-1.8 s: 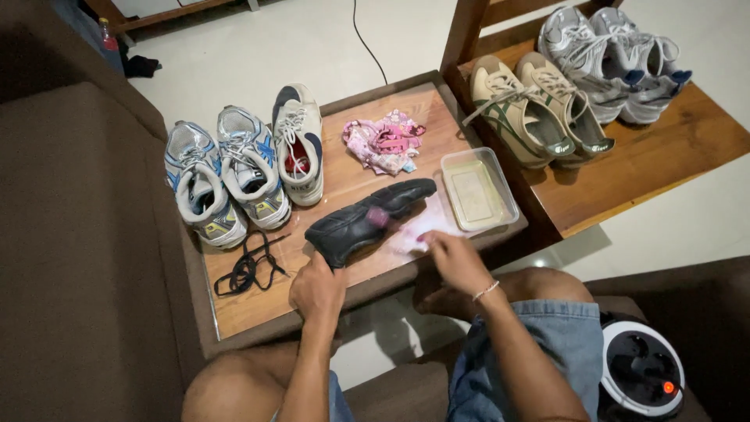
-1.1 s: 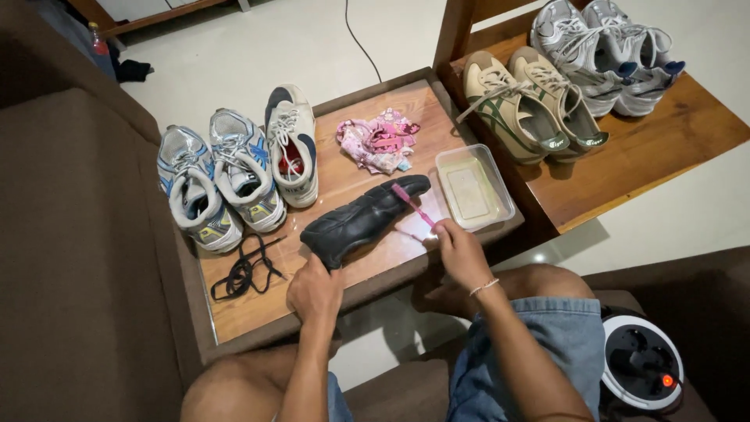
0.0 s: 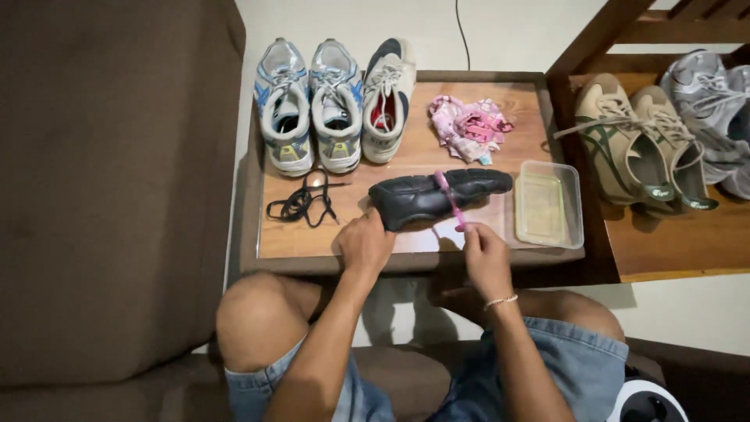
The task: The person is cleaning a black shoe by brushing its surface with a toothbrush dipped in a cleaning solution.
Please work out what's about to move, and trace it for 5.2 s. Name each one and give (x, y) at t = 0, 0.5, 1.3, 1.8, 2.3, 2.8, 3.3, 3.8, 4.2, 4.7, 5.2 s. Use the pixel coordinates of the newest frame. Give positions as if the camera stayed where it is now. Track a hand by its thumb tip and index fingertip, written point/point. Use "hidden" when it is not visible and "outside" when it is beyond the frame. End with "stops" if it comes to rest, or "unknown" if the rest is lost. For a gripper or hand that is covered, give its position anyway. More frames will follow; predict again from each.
pink toothbrush: (451, 202) (439, 202) (439, 210) (458, 216) (451, 223) (484, 213) (497, 202) (445, 230) (475, 204) (436, 222) (431, 225)
right hand: (467, 230)/(455, 230) (462, 229)/(449, 233) (462, 232)/(449, 236) (483, 233)/(470, 236) (479, 238)/(470, 248) (492, 236)/(480, 247) (502, 234)/(489, 242) (477, 242)/(465, 256) (484, 233)/(473, 238) (463, 243)/(454, 252) (457, 245)/(448, 252)

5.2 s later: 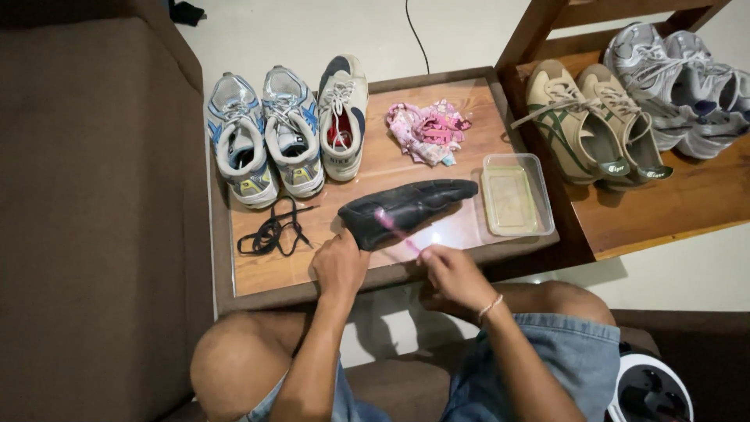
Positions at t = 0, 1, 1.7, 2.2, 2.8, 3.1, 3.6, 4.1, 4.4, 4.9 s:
pink toothbrush: (401, 234) (515, 212) (500, 208) (426, 216) (414, 220) (411, 234) (455, 206) (446, 216) (434, 221) (392, 236)
right hand: (429, 250)/(423, 258) (517, 237)/(505, 242) (501, 240)/(487, 243) (445, 239)/(436, 247) (435, 243)/(427, 252) (439, 246)/(433, 255) (469, 235)/(463, 243) (465, 237)/(460, 246) (456, 239)/(449, 245) (421, 244)/(414, 247)

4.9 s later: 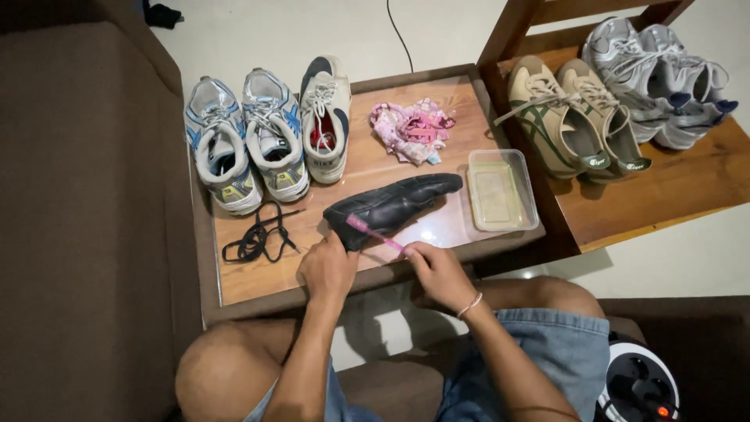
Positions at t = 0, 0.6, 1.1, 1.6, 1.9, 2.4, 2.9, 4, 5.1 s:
pink toothbrush: (380, 237) (396, 216) (399, 242) (444, 209) (442, 208) (423, 214) (406, 232) (446, 198) (426, 215)
right hand: (409, 244)/(402, 247) (422, 238)/(414, 245) (434, 243)/(428, 252) (455, 231)/(447, 244) (451, 233)/(444, 245) (445, 229)/(437, 238) (431, 241)/(425, 248) (460, 225)/(450, 232) (451, 233)/(443, 241)

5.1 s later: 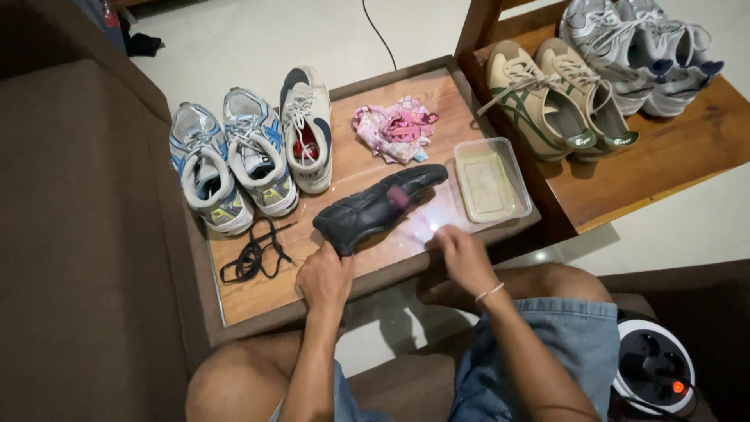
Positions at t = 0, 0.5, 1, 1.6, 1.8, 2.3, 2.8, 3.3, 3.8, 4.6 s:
pink toothbrush: (417, 216) (402, 224) (405, 214) (450, 200) (494, 188) (480, 204) (478, 201) (397, 229) (412, 217) (436, 200)
left hand: (344, 253)/(334, 260) (343, 255)/(333, 261) (344, 253)/(332, 261) (344, 252)/(334, 258) (345, 253)/(333, 257) (347, 250)/(335, 257) (349, 249)/(335, 255) (347, 249)/(336, 256) (355, 252)/(343, 266) (359, 258)/(347, 273)
right hand: (443, 231)/(436, 239) (426, 240)/(420, 247) (426, 240)/(418, 244) (463, 215)/(449, 223) (497, 211)/(479, 215) (481, 223)/(469, 225) (476, 224)/(463, 227) (420, 245)/(413, 246) (436, 236)/(428, 239) (455, 224)/(447, 227)

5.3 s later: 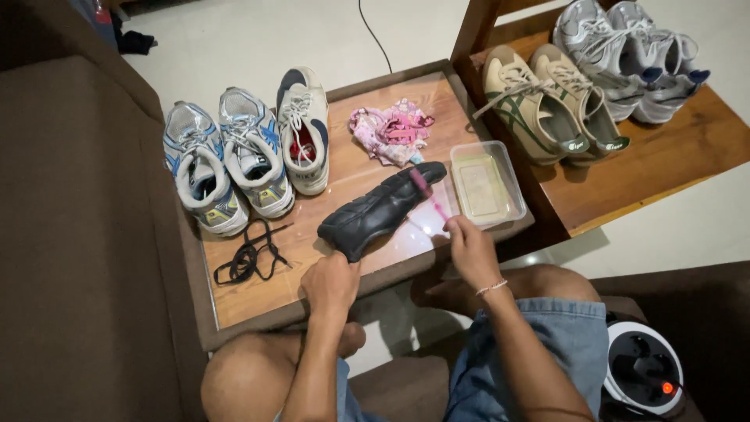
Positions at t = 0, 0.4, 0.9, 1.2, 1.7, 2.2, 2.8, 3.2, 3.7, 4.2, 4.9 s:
pink toothbrush: (432, 198) (423, 206) (429, 205) (412, 219) (405, 219) (393, 228) (413, 226) (429, 213) (399, 246) (433, 204) (412, 233)
right hand: (447, 226)/(440, 231) (442, 229)/(432, 232) (450, 226)/(442, 230) (440, 231)/(433, 234) (428, 244)/(424, 242) (418, 247)/(412, 248) (440, 241)/(434, 248) (448, 235)/(442, 241) (434, 249)/(427, 251) (447, 233)/(441, 242) (440, 242)/(434, 244)

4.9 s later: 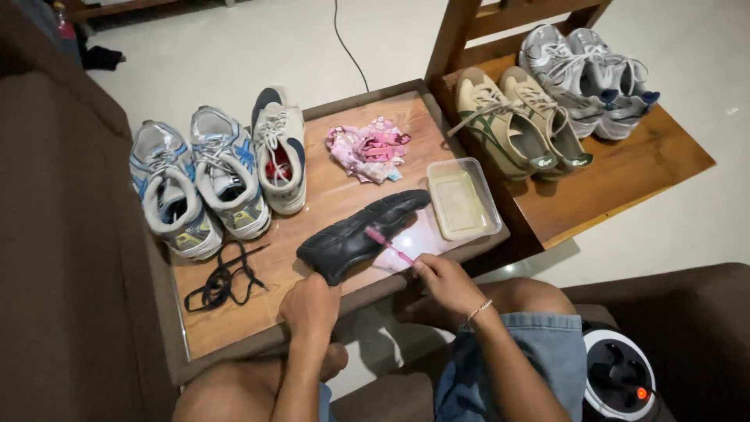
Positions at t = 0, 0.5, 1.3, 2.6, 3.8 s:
pink toothbrush: (393, 247) (401, 236) (397, 223) (365, 264) (389, 251)
right hand: (420, 255)/(414, 258) (421, 253)/(414, 262) (418, 249)/(412, 255) (397, 270)/(393, 275) (422, 253)/(416, 259)

